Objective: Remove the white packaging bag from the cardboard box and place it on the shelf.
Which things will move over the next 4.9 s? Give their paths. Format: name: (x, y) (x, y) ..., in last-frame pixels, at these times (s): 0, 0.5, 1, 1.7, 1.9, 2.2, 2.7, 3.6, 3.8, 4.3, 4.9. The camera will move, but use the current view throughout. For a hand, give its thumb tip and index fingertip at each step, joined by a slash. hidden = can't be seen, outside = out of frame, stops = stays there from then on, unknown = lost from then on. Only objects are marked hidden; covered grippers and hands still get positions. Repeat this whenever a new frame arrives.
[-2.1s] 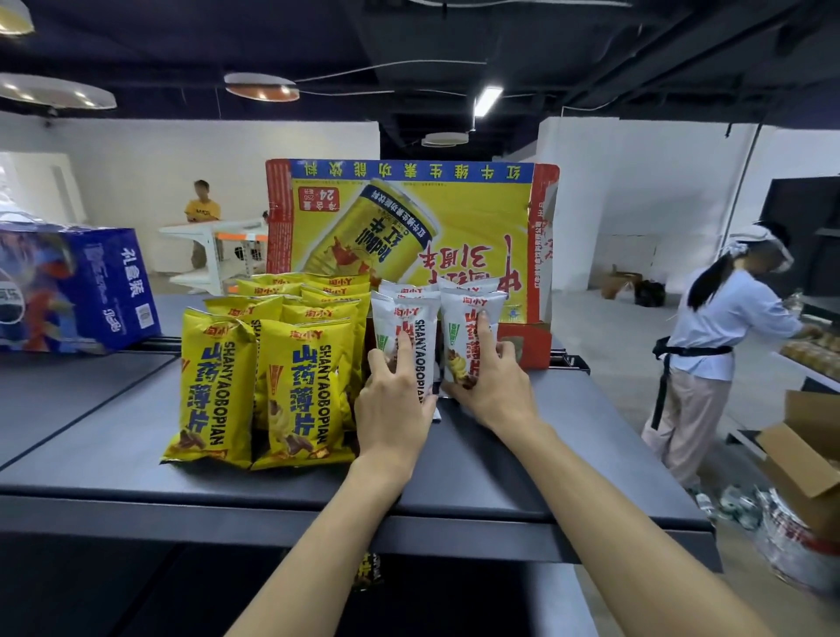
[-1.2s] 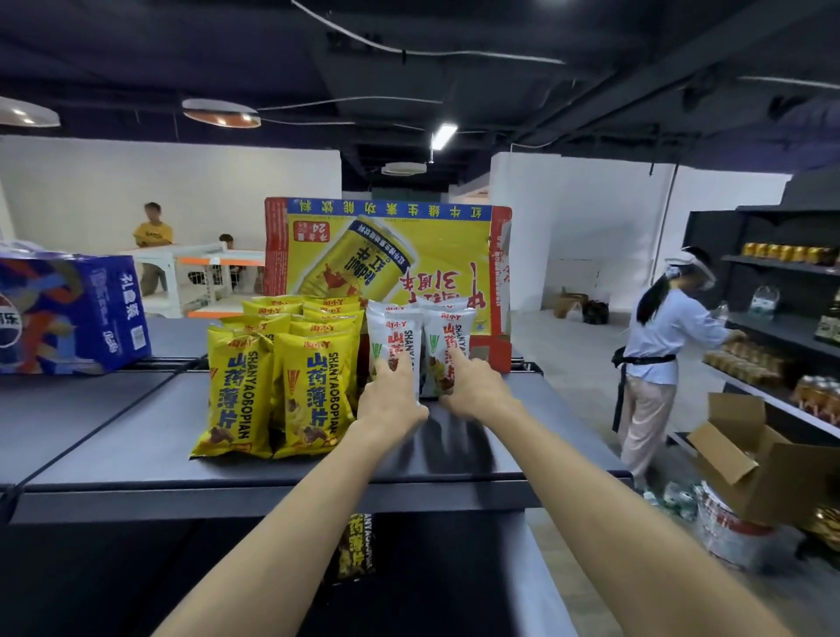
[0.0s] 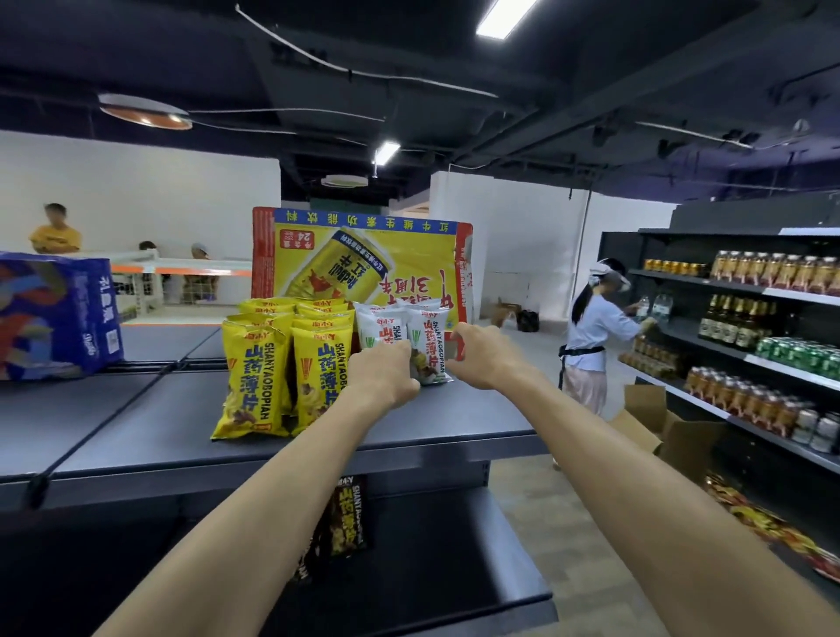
left hand: (412, 375)/(402, 354) (535, 397)/(523, 382) (635, 568)/(623, 558) outside outside outside outside outside outside outside outside
right hand: (445, 360)/(455, 346) (543, 382)/(546, 370) (655, 557)/(647, 538) outside outside outside outside outside outside outside outside

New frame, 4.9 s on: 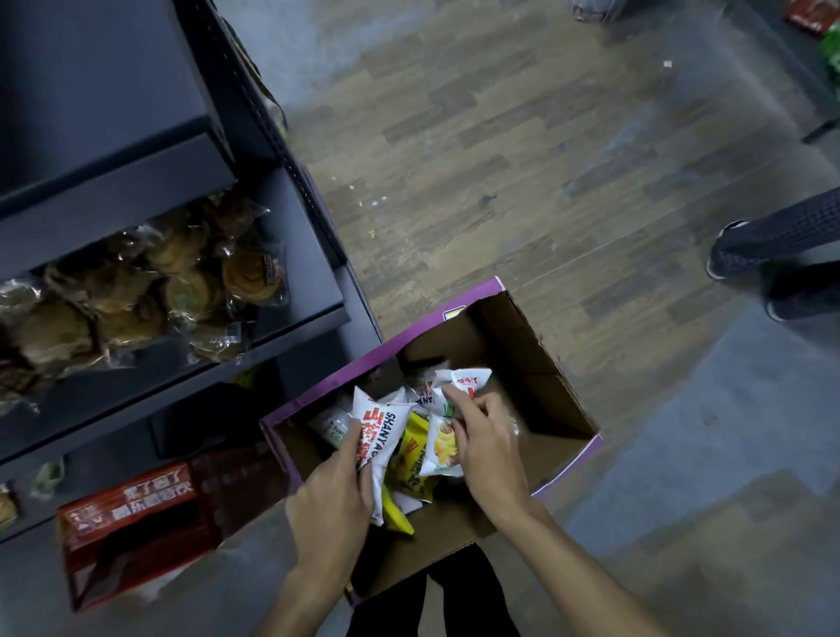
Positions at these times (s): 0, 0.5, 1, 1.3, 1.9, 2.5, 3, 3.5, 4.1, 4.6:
white snack bag: (379, 437) (391, 416) (399, 404) (400, 407) (381, 455) (36, 535) hidden hidden hidden hidden
white snack bag: (449, 420) (439, 422) (438, 411) (441, 407) (440, 432) (228, 440) hidden hidden hidden hidden
left hand: (375, 473)/(363, 426) (387, 430)/(369, 390) (404, 417)/(378, 377) (406, 426)/(382, 378) (398, 476)/(354, 411) (83, 604)/outside unknown
right hand: (458, 426)/(446, 386) (461, 426)/(441, 384) (420, 422)/(437, 377) (431, 422)/(444, 374) (430, 468)/(445, 395) (177, 594)/(128, 455) unknown

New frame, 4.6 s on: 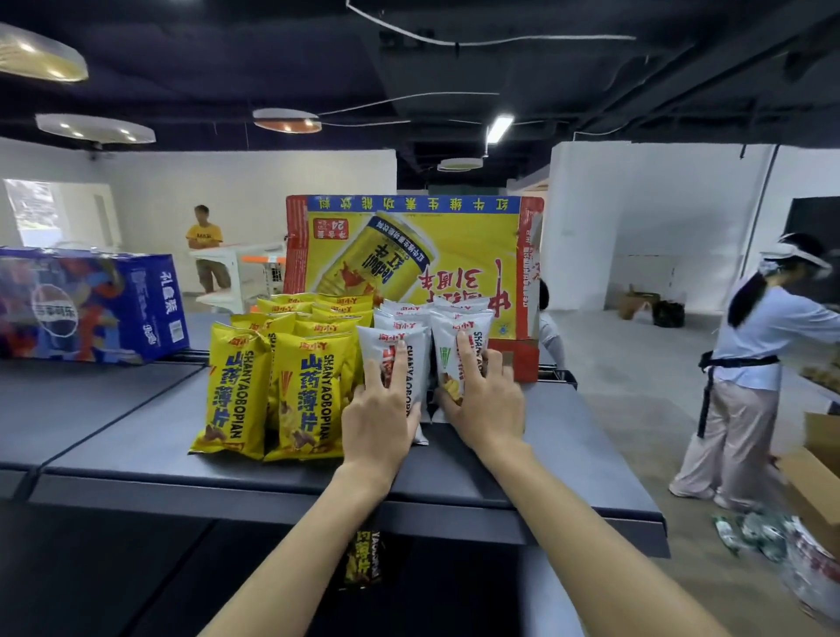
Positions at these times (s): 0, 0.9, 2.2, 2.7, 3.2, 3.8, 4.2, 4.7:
left hand: (419, 406)/(398, 346) (414, 416)/(398, 349) (526, 456)/(521, 426) (779, 634)/(766, 610) outside outside outside outside
right hand: (440, 389)/(466, 335) (432, 406)/(461, 332) (585, 490)/(600, 451) outside outside outside outside outside

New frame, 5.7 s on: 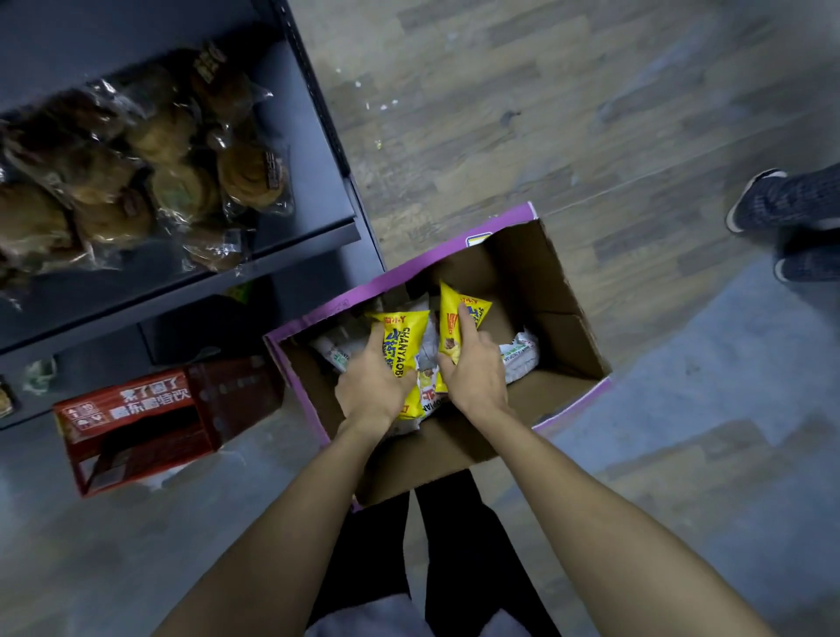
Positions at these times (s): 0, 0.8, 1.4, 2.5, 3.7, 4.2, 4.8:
yellow snack bag: (400, 355) (239, 395) hidden hidden hidden hidden hidden
yellow snack bag: (459, 328) (385, 321) hidden hidden hidden hidden hidden
left hand: (414, 366)/(381, 324) (281, 393)/(158, 318) unknown
right hand: (440, 352)/(464, 302) (376, 394)/(399, 260) unknown

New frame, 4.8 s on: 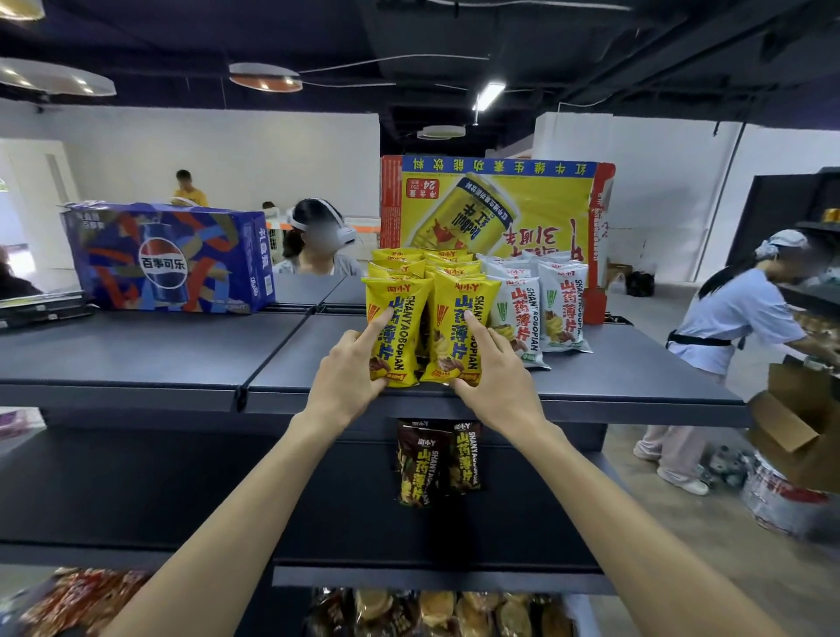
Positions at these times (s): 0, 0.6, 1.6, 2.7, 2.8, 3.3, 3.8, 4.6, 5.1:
left hand: (385, 379)/(388, 306) (390, 377)/(401, 319) (384, 388)/(386, 326) (413, 383)/(403, 365) (446, 388)/(425, 382) (644, 460)/(621, 451) outside outside outside
right hand: (453, 377)/(470, 306) (454, 378)/(469, 311) (456, 384)/(467, 315) (464, 385)/(481, 335) (482, 388)/(496, 356) (683, 460)/(684, 452) outside outside outside

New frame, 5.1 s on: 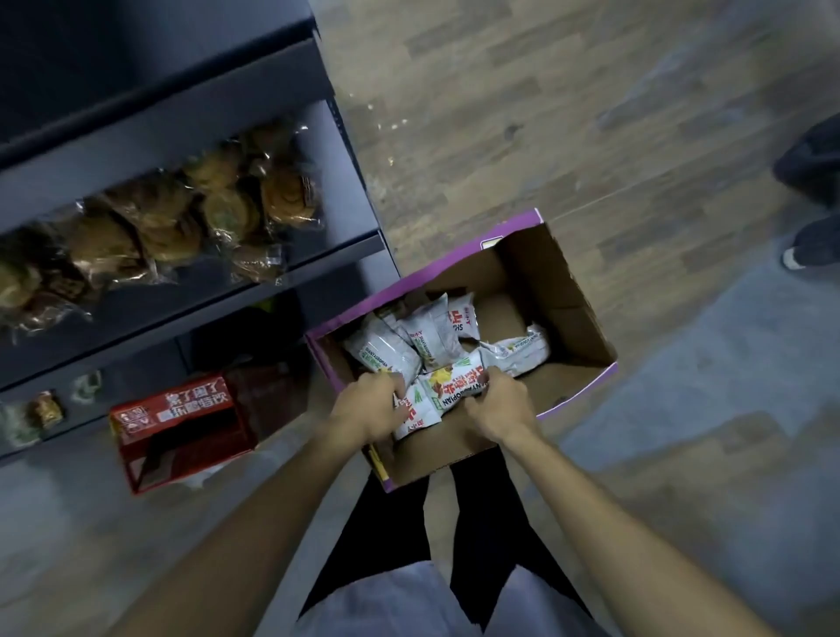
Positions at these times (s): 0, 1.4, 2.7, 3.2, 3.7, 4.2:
white snack bag: (514, 352) (514, 352) (490, 312) (494, 312) (496, 312) (489, 312)
left hand: (406, 407)/(404, 396) (422, 342)/(414, 331) (434, 352)/(425, 312) (429, 343)/(417, 304) (442, 347)/(423, 302) (431, 353)/(413, 319)
right hand: (463, 397)/(478, 386) (494, 342)/(490, 328) (481, 343)/(495, 290) (481, 336)/(494, 292) (486, 331)/(498, 291) (494, 323)/(496, 287)

